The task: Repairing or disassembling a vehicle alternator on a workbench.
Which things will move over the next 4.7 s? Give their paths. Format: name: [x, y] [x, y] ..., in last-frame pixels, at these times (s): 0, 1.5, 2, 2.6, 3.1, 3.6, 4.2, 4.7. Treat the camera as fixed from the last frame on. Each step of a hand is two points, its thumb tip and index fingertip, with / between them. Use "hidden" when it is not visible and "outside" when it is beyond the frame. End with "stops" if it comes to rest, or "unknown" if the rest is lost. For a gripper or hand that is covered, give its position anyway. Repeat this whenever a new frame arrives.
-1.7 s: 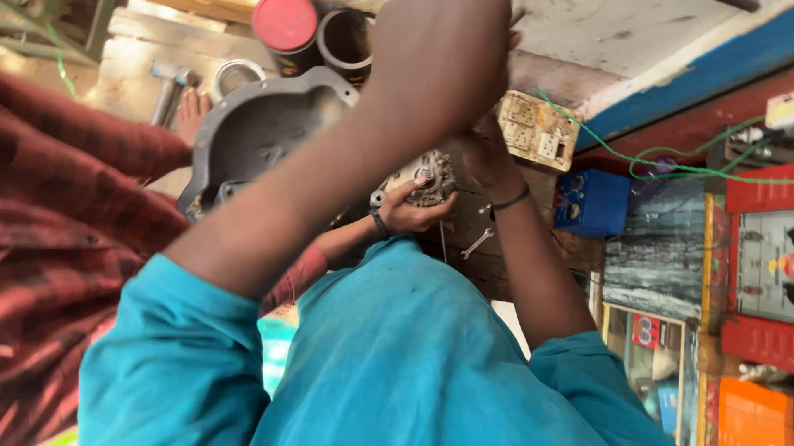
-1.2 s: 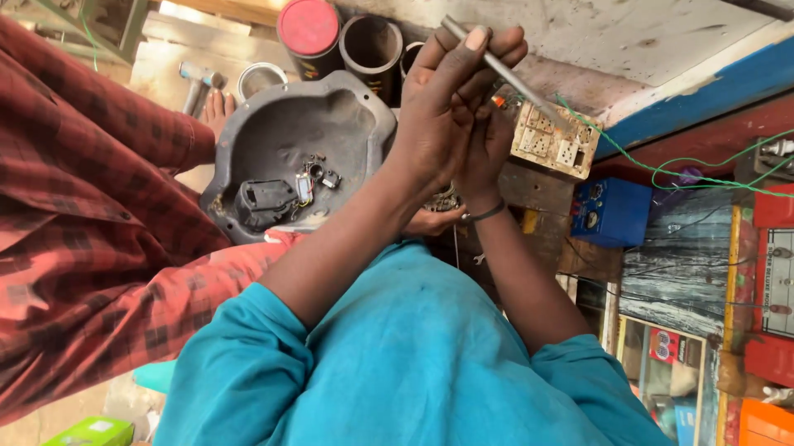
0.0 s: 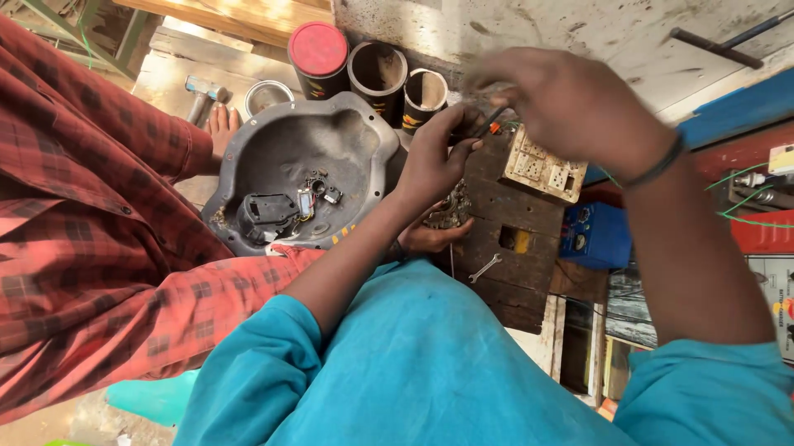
metal T-handle socket wrench: [494, 114] [515, 95] [517, 126] [514, 117] [495, 129] [497, 121] [485, 124] [493, 126]
left hand: [477, 142]/[474, 113] [480, 150]/[483, 141] [479, 156]/[483, 141] [475, 157]/[479, 146] [479, 155]/[466, 138] [472, 152]/[473, 135] [470, 155]/[474, 122] [459, 160]/[477, 139]
right hand: [490, 92]/[476, 69] [476, 67]/[473, 91] [472, 79]/[474, 99] [546, 110]/[499, 87] [494, 141]/[498, 119] [482, 127]/[484, 103] [484, 119]/[475, 105] [487, 116]/[477, 97]

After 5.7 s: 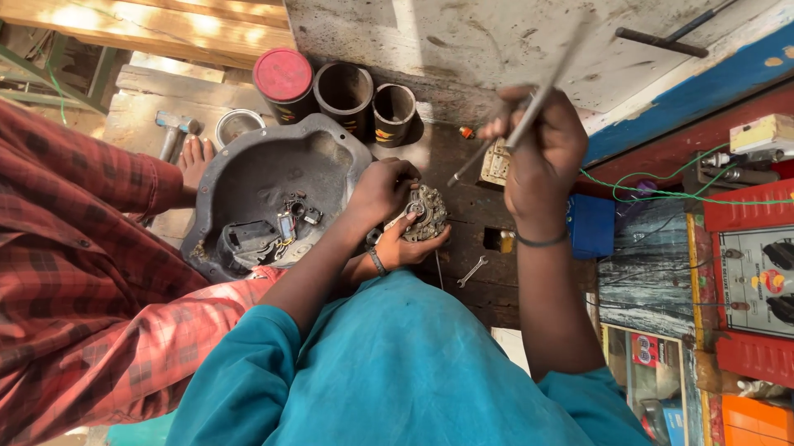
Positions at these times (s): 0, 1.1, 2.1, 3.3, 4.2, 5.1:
metal T-handle socket wrench: [509, 129] [536, 234] [526, 243] [524, 230] [514, 233] [493, 225]
long thin metal bolt: hidden hidden [421, 182] [292, 183] [306, 202] hidden
left hand: [413, 183]/[416, 176] [423, 182]/[409, 170] [417, 181]/[412, 177] [297, 184]/[294, 173] [440, 244]/[446, 225] [469, 179]/[502, 167]
right hand: [514, 113]/[505, 97] [537, 226]/[538, 220] [526, 232]/[526, 226] [530, 227]/[533, 222] [518, 229]/[520, 222] [484, 232]/[504, 206]

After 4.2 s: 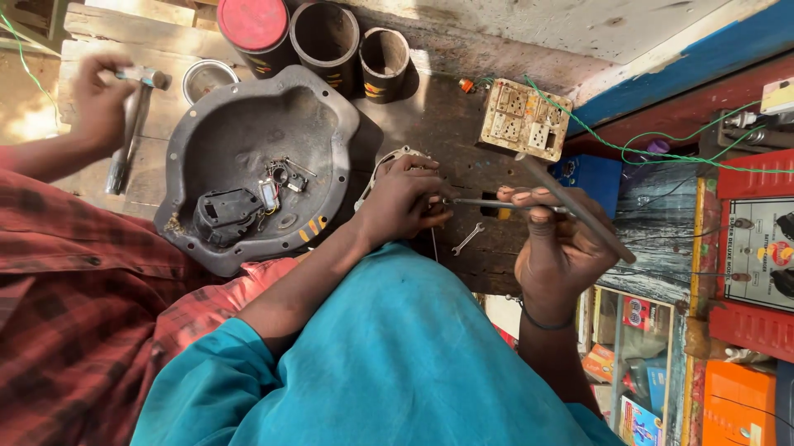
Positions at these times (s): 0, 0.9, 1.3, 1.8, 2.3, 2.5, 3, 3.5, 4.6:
metal T-handle socket wrench: [527, 206] [511, 198] [525, 183] [510, 155] [501, 154] [504, 159] [546, 155] [554, 99] [517, 150]
left hand: [444, 215]/[450, 194] [488, 145]/[525, 131] [516, 168]/[503, 150] [543, 185]/[506, 145] [541, 169]/[495, 147] [543, 169]/[497, 157] [561, 223]/[544, 226] [555, 217]/[602, 175] [547, 140]/[532, 64]
right hand: [536, 202]/[538, 195] [500, 206]/[523, 177] [590, 216]/[542, 186] [582, 179]/[538, 186] [577, 158]/[541, 168] [579, 148]/[546, 167] [553, 109]/[544, 165] [486, 100]/[456, 134] [565, 223]/[504, 117]

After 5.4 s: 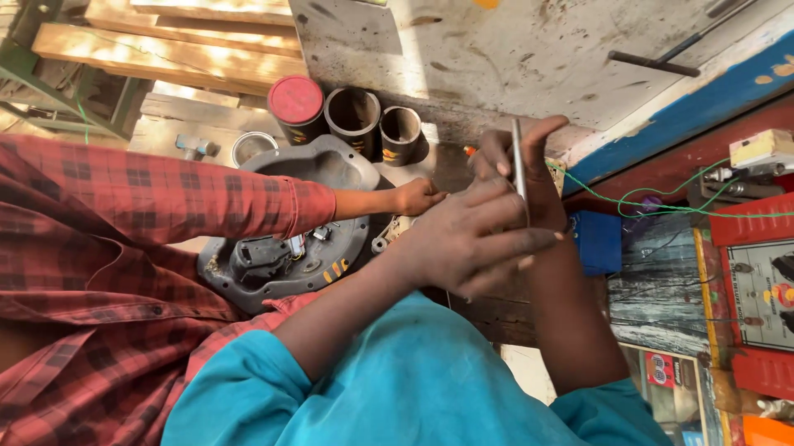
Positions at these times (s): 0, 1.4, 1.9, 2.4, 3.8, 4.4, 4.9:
metal T-handle socket wrench: [517, 173] [504, 210] [531, 200] [520, 201] [480, 206] [481, 201] [486, 198]
left hand: [524, 261]/[553, 238] [491, 190]/[505, 195] [514, 236]/[528, 222] [504, 233]/[532, 203] [460, 234]/[467, 218] stops
right hand: [541, 128]/[506, 180] [500, 195]/[501, 197] [473, 223]/[477, 198] [506, 202]/[519, 183] [468, 205]/[482, 201] [477, 216]/[507, 159] [485, 153]/[485, 205]

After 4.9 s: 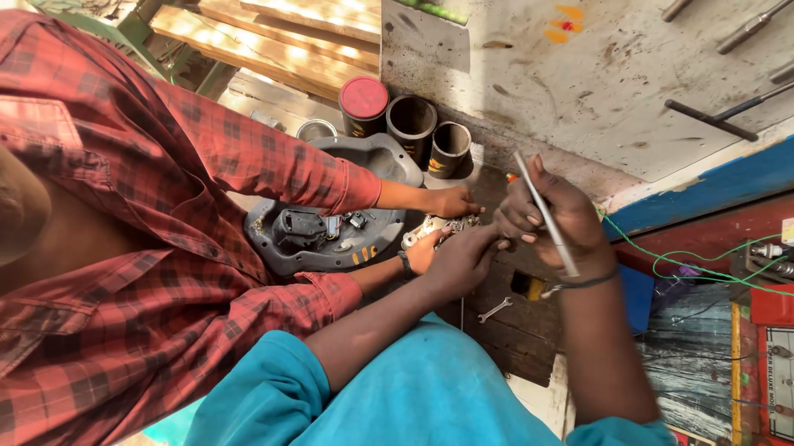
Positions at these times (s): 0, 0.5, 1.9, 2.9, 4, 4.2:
metal T-handle socket wrench: [531, 218] [512, 235] [541, 237] [550, 226] [531, 229] [541, 233]
left hand: [498, 246]/[503, 232] [498, 247]/[502, 230] [504, 250]/[511, 233] [511, 253]/[518, 242] [513, 248]/[519, 235] [517, 251]/[522, 232]
right hand: [541, 173]/[530, 221] [536, 188]/[495, 186] [523, 165]/[543, 210] [516, 178]/[532, 210] [548, 223]/[548, 229] [525, 231]/[545, 223]

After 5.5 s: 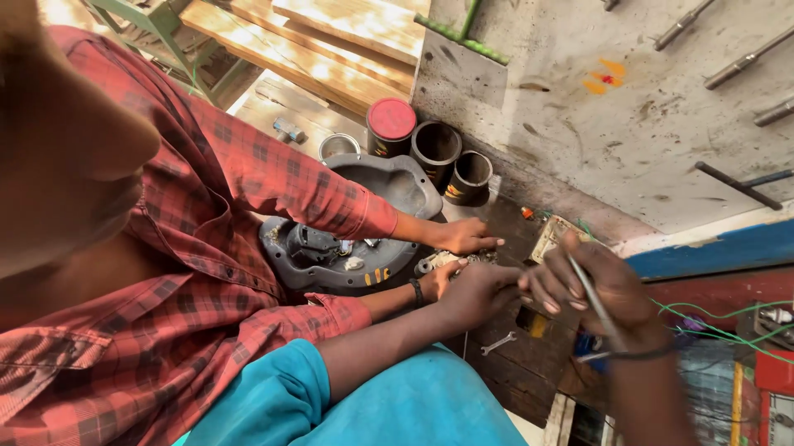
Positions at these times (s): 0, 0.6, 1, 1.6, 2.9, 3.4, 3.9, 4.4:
metal T-handle socket wrench: [568, 285] [564, 274] [561, 264] [567, 271] [557, 279] [560, 266] [569, 247] [576, 258]
left hand: [522, 294]/[523, 283] [520, 294]/[534, 278] [521, 290]/[531, 271] [524, 298]/[533, 276] [511, 298]/[538, 269] [511, 287]/[537, 268] [523, 276]/[524, 267] [504, 297]/[518, 274]
right hand: [588, 243]/[557, 257] [640, 266]/[588, 245] [524, 288]/[537, 272] [535, 273]/[533, 259] [541, 268]/[539, 252] [551, 259]/[536, 249] [571, 250]/[563, 221] [596, 248]/[564, 243]

